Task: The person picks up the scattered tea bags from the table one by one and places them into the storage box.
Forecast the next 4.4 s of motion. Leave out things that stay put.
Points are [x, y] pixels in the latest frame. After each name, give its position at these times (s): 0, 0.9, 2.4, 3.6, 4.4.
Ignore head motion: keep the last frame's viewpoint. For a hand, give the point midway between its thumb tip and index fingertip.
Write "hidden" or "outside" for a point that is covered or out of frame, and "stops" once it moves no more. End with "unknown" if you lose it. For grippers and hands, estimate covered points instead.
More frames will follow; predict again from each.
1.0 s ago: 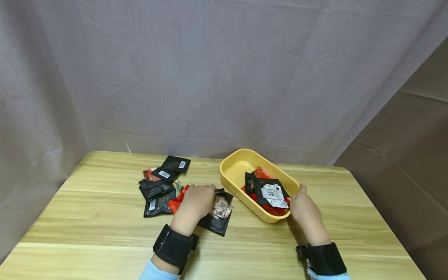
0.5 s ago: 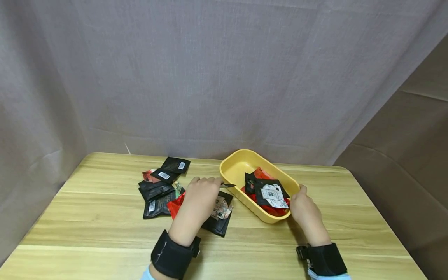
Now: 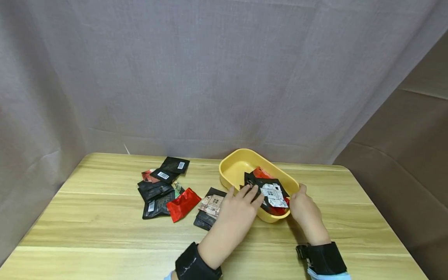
black tea bag with barcode: [253, 194] [267, 204] stops
black tea bag with beige picture: [213, 204] [212, 195] [259, 183] [276, 189] [276, 189]
left hand: [265, 198] [241, 202] [253, 183] unknown

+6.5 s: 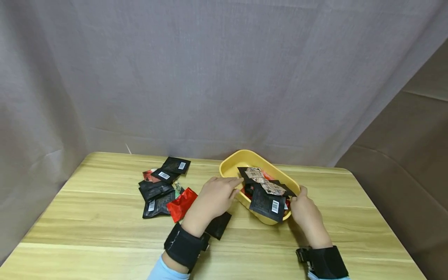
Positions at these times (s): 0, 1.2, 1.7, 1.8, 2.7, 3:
black tea bag with orange label: [218, 223] [212, 218] [218, 200] [220, 196] [269, 196] [269, 195]
left hand: [248, 185] [217, 211] [222, 196] [224, 193] [278, 205] [269, 194]

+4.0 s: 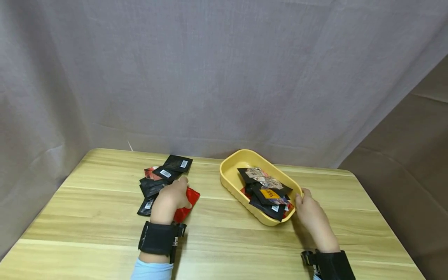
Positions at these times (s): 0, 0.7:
red tea bag: [187, 204] [205, 167]
left hand: [198, 195] [211, 170]

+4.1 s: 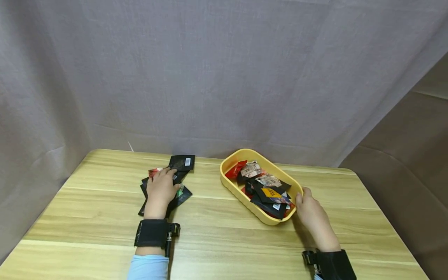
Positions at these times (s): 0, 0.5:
black tea bag with barcode: [176, 174] [180, 162]

